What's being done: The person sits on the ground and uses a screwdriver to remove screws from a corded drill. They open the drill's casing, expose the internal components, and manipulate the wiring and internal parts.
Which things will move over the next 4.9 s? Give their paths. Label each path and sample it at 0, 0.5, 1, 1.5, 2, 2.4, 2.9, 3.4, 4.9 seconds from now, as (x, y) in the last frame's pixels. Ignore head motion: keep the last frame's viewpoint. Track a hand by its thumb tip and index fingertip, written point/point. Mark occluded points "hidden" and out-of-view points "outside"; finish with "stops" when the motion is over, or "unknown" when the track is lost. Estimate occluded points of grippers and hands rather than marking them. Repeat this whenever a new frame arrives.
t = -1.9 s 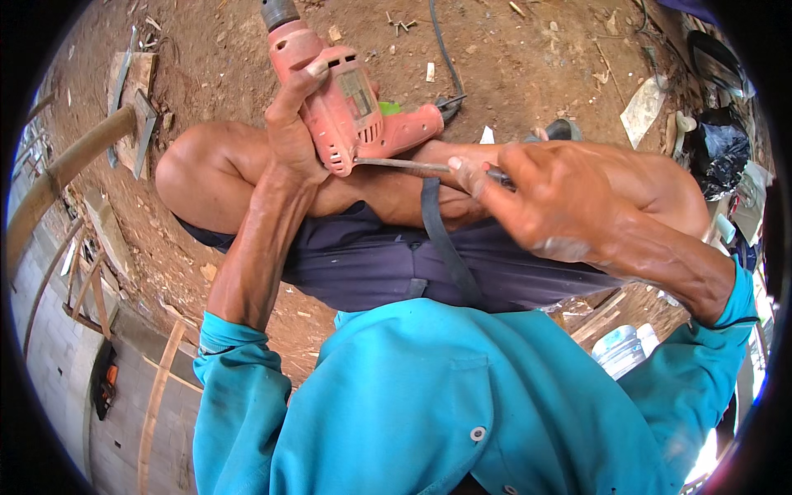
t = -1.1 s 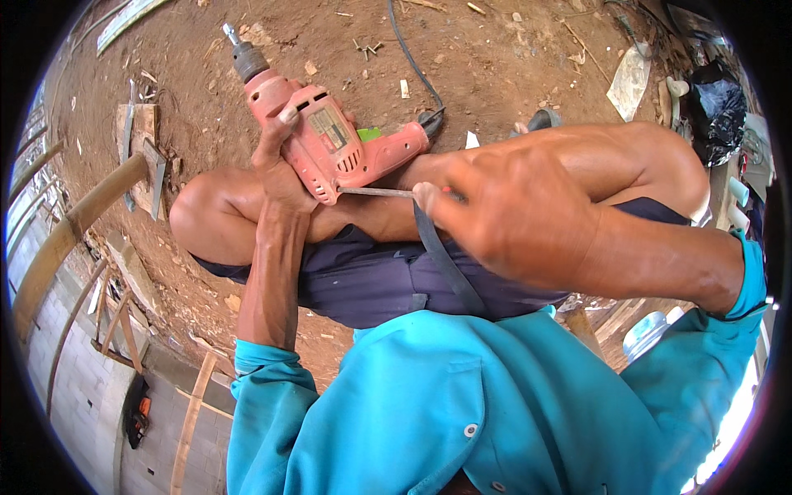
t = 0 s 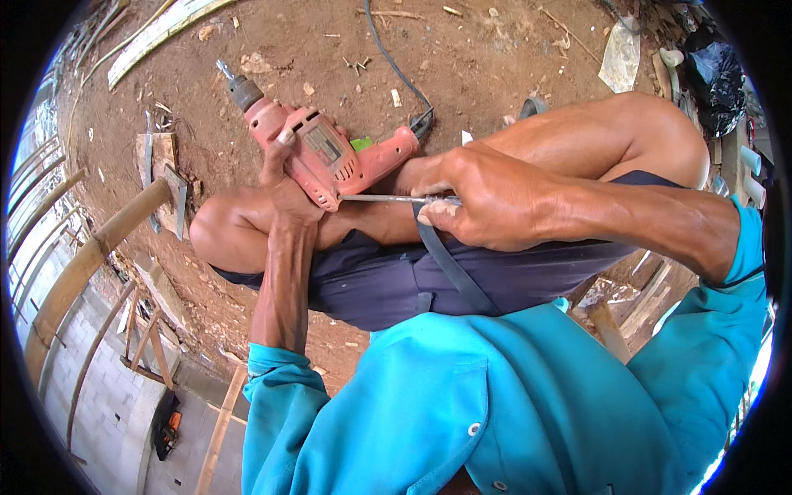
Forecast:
red-handled screwdriver: (421, 199) (398, 199) (396, 201) (410, 206) (412, 202) (408, 204) (418, 202) (403, 197) (428, 192)
right hand: (430, 220)/(431, 212) (424, 202)/(430, 212) (438, 217)/(418, 192) (425, 222)/(428, 221) (423, 203)/(439, 226) (427, 211)/(436, 220) (427, 219)/(423, 210) (428, 206)/(435, 209) (485, 217)/(470, 191)

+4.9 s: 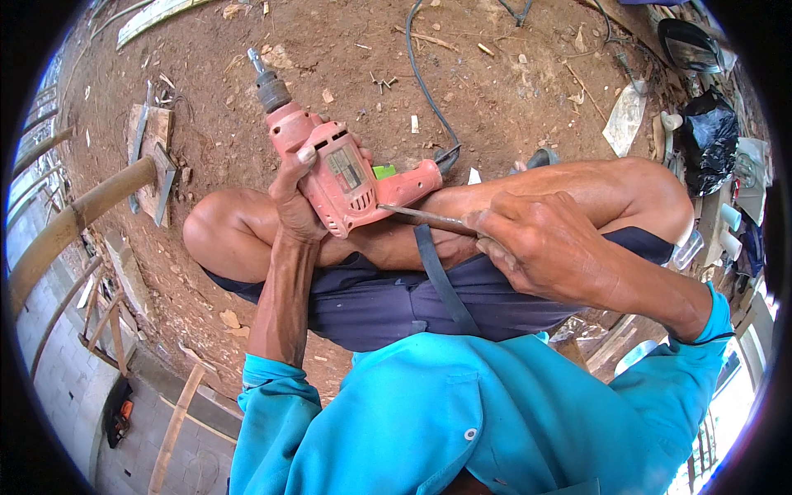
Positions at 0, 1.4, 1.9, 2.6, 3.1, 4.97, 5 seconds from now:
red-handled screwdriver: (448, 222) (440, 210) (464, 199) (471, 215) (471, 200) (479, 165) (479, 162)
left hand: (307, 147)/(325, 117) (324, 141)/(344, 122) (320, 141)/(342, 120) (312, 153)/(328, 115) (310, 150)/(330, 117) (319, 143)/(346, 123) (319, 143)/(346, 123)
right hand: (498, 253)/(489, 227) (479, 237)/(479, 226) (477, 226)/(471, 191) (487, 227)/(483, 166) (488, 202)/(493, 133) (501, 154)/(512, 100) (502, 150)/(516, 100)

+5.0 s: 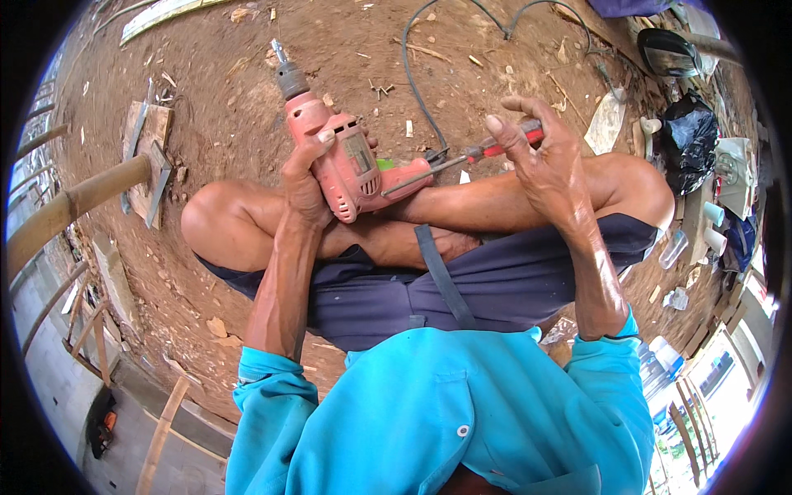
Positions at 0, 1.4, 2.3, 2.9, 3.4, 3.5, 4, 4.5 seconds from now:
pink corded drill: (346, 165) (347, 155) (351, 160) (342, 170) (343, 174) (344, 175) (352, 182) (351, 179)
red-handled screwdriver: (471, 155) (505, 147) (512, 104) (518, 185) (515, 209) (511, 212) (501, 213) (487, 207)
left hand: (326, 132)/(349, 118) (320, 124)/(343, 110) (326, 125)/(348, 112) (306, 134)/(337, 111) (312, 139)/(343, 115) (312, 139)/(344, 114) (323, 147)/(346, 119) (321, 141)/(346, 119)
right hand: (493, 142)/(505, 99) (398, 183)/(411, 171) (405, 99)/(408, 83) (550, 180)/(546, 171) (540, 218)/(539, 207) (533, 230)/(535, 216) (518, 213)/(534, 245) (532, 233)/(528, 211)

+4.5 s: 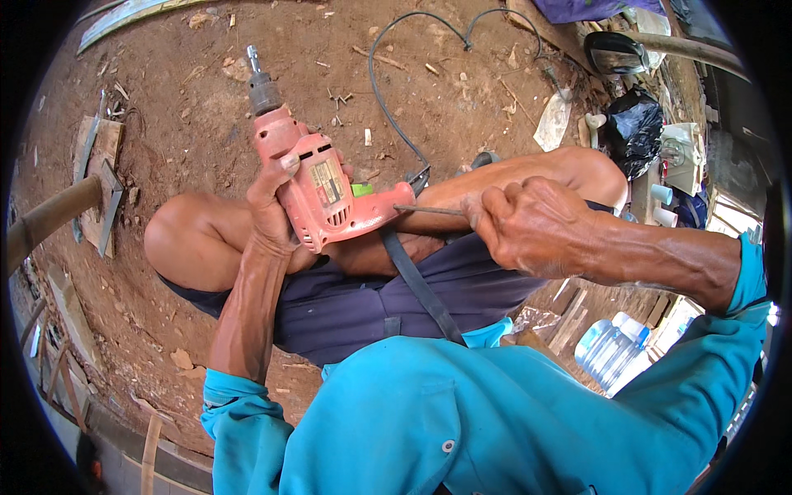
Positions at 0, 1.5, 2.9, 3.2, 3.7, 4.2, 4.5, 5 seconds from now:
pink corded drill: (321, 193) (325, 192) (323, 189) (323, 189) (322, 188) (323, 187) (324, 185) (325, 177)
red-handled screwdriver: (455, 212) (470, 201) (475, 189) (479, 183) (478, 183) (474, 172) (477, 168) (451, 153)
left hand: (291, 154)/(312, 131) (292, 156)/(316, 125) (295, 148)/(315, 130) (291, 148)/(318, 132) (288, 146)/(320, 130) (289, 144)/(319, 130) (296, 144)/(321, 133) (295, 135)/(323, 130)
right hand: (502, 232)/(495, 212) (498, 204)/(506, 197) (500, 196)/(491, 145) (501, 194)/(491, 136) (494, 196)/(485, 137) (501, 175)/(489, 125) (512, 169)/(499, 137) (439, 161)/(433, 143)

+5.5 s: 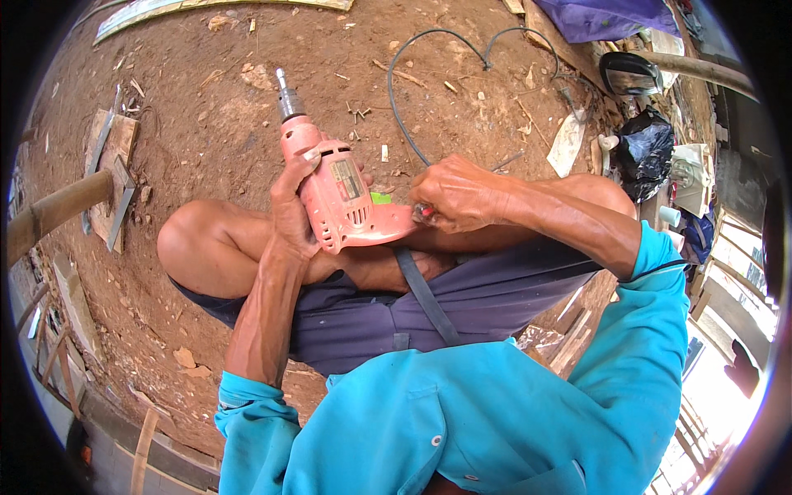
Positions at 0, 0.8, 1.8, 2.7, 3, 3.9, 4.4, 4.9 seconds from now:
pink corded drill: (342, 194) (331, 203) (330, 310) (338, 302) (340, 298) (351, 297) stops
red-handled screwdriver: (427, 212) (378, 131) (439, 333) (395, 342) (363, 360) (378, 345) (387, 341) (393, 339)
left hand: (315, 152)/(342, 147) (280, 154)/(338, 152) (286, 261)/(351, 253) (304, 251)/(366, 260) (311, 251)/(369, 260) (326, 252)/(369, 256) (330, 253)/(371, 255) (332, 255)/(371, 256)
right hand: (439, 217)/(435, 203) (385, 142)/(383, 130) (469, 341)/(459, 322) (443, 351)/(414, 333) (431, 377)/(410, 360) (435, 356)/(393, 347) (452, 343)/(396, 339) (480, 358)/(400, 341)

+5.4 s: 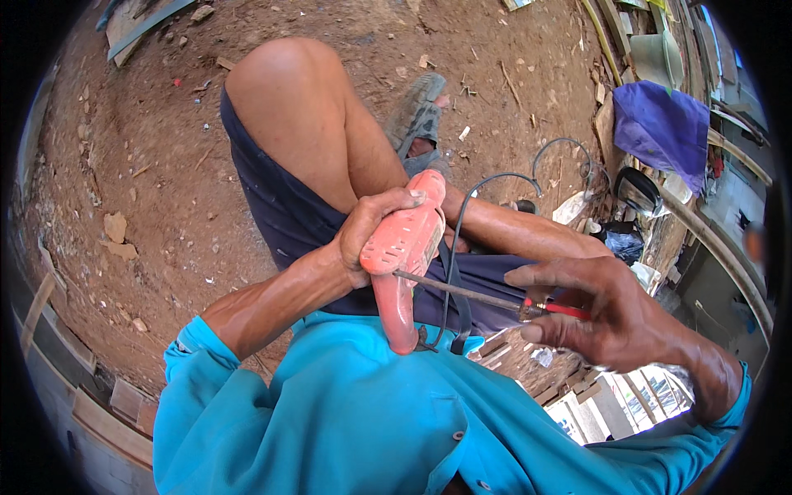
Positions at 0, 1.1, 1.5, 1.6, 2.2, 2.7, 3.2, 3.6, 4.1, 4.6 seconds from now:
red-handled screwdriver: (514, 306) (483, 288) (483, 286) (482, 287) (482, 287) (482, 290) (489, 289) (493, 291) (499, 284) (511, 285)
right hand: (521, 341)/(507, 297) (514, 316)/(504, 294) (520, 318)/(502, 292) (521, 318)/(502, 290) (525, 318)/(503, 288) (534, 317)/(510, 294) (528, 325)/(511, 293) (536, 319)/(522, 289) (531, 316)/(530, 282) (536, 307)/(537, 279)

